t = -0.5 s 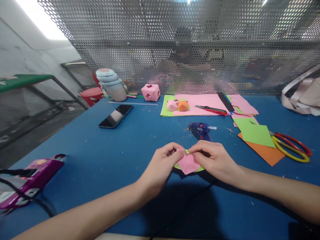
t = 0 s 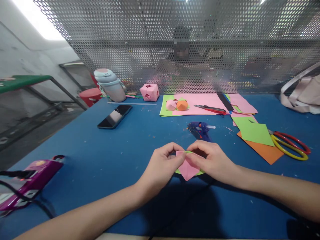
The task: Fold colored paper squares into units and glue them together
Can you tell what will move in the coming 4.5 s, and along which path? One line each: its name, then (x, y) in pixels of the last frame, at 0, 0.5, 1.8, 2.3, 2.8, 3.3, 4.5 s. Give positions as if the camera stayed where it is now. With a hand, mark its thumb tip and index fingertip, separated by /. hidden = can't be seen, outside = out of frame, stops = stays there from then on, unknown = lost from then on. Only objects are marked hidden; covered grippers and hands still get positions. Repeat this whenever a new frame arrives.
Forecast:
blue hot glue gun: (200, 129) (200, 129) (200, 129) (200, 129) (201, 129) (199, 147) (198, 147)
pink and green folded paper unit: (188, 166) (188, 164) (189, 160) (189, 164) (181, 147) (178, 148) (178, 149)
left hand: (186, 154)/(185, 157) (184, 157)/(184, 158) (189, 150)/(188, 150) (188, 151)/(188, 152) (178, 140)/(178, 143) stops
right hand: (189, 154)/(188, 156) (193, 152)/(190, 156) (192, 150)/(192, 158) (192, 155)/(194, 159) (198, 136)/(201, 137) (198, 153)/(198, 152) (198, 153)/(200, 152)

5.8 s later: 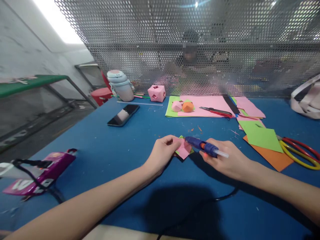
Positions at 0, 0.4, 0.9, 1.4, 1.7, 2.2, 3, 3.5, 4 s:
blue hot glue gun: (205, 147) (204, 148) (206, 148) (212, 131) (207, 133) stops
pink and green folded paper unit: (183, 149) (184, 150) (184, 150) (185, 147) (187, 150) (194, 164) (195, 166) (195, 170) (196, 167)
left hand: (183, 142)/(183, 144) (183, 142)/(183, 145) (183, 142)/(183, 145) (182, 140)/(182, 143) (186, 142)/(184, 146) (193, 153)/(193, 156) (192, 153)/(193, 156) (194, 157)/(194, 160) (192, 156)/(192, 159)
right hand: (204, 153)/(207, 154) (203, 154)/(207, 155) (204, 154)/(208, 154) (206, 137)/(203, 137) (206, 139)/(213, 141) (197, 154)/(198, 155) (202, 156)/(195, 159) (198, 157)/(198, 163) (200, 155)/(198, 160)

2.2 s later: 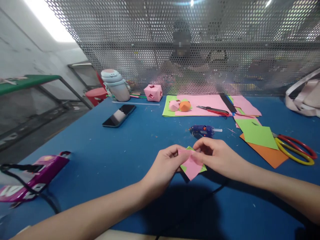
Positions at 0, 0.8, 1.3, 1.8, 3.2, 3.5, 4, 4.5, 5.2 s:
blue hot glue gun: (205, 131) (205, 131) (205, 131) (205, 131) (205, 131) (207, 133) (207, 135) (204, 146) (203, 147)
pink and green folded paper unit: (191, 164) (192, 165) (193, 169) (193, 166) (183, 149) (176, 143) (176, 144) (177, 148) (177, 148)
left hand: (190, 152)/(191, 155) (189, 152)/(190, 156) (191, 156)/(191, 160) (189, 155)/(189, 158) (181, 145)/(179, 146) (177, 140)/(175, 140) (175, 141)/(174, 143) (176, 142)/(176, 145) (176, 143)/(176, 146)
right hand: (194, 154)/(195, 155) (199, 155)/(192, 159) (196, 157)/(196, 162) (197, 154)/(195, 160) (229, 129)/(225, 121) (216, 138)/(213, 133) (203, 144)/(202, 146) (201, 152)/(206, 153) (201, 152)/(206, 153)

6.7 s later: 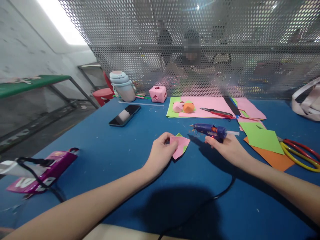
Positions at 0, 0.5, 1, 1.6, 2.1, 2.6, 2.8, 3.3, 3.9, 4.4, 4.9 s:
pink and green folded paper unit: (180, 146) (182, 148) (191, 164) (191, 165) (191, 167) (191, 170) (191, 170) (192, 170) (193, 174) (191, 171) (193, 165)
left hand: (177, 142)/(176, 144) (180, 145)/(179, 147) (193, 154)/(188, 158) (190, 152)/(190, 157) (191, 153)/(191, 158) (193, 153)/(190, 159) (193, 154)/(191, 159) (192, 155)/(192, 160) (190, 162)/(191, 166) (190, 161)/(190, 163) (193, 157)/(193, 156)
right hand: (207, 138)/(204, 138) (214, 150)/(229, 155) (197, 153)/(197, 156) (199, 155)/(194, 155) (201, 159)/(194, 164) (202, 161)/(196, 166) (199, 156)/(195, 157) (198, 155)/(197, 164) (198, 162)/(198, 168) (198, 158)/(198, 165) (200, 156)/(197, 162)

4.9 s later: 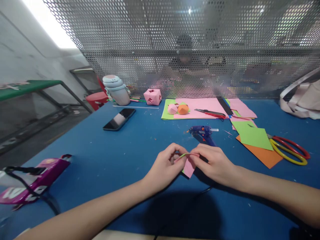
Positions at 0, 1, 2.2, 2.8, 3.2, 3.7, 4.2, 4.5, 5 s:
blue hot glue gun: (202, 133) (202, 133) (166, 124) (156, 124) (153, 123) stops
pink and green folded paper unit: (189, 165) (193, 106) stops
green paper square: (255, 137) (255, 137) (255, 137) (255, 137) (255, 137) (255, 131) (246, 133) (219, 140) (205, 138)
left hand: (187, 157)/(186, 156) (194, 166)/(195, 162) (166, 183)/(169, 186) (162, 178)/(163, 176) (153, 167)/(160, 169) (158, 166)/(161, 170) unknown
right hand: (192, 156)/(191, 161) (207, 118)/(204, 113) (169, 133)/(173, 134) (155, 129)/(160, 132) (153, 129)/(160, 133) (240, 145)/(237, 135) (248, 144)/(240, 140) (227, 150)/(219, 147) (224, 131)/(221, 129)

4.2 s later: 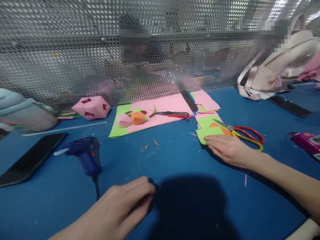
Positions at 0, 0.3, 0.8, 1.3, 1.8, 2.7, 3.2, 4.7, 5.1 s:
green paper square: (210, 135) (170, 159) (145, 157) (153, 171) (148, 142) (154, 154) (149, 175) (143, 176) (144, 177)
right hand: (211, 149)/(204, 146) (186, 172)/(175, 172) (180, 146)/(178, 142) (172, 143)/(172, 154) (171, 144)/(171, 147) (173, 147)/(178, 150) (172, 157)/(169, 153) (174, 178)/(165, 178) (175, 181)/(167, 180)

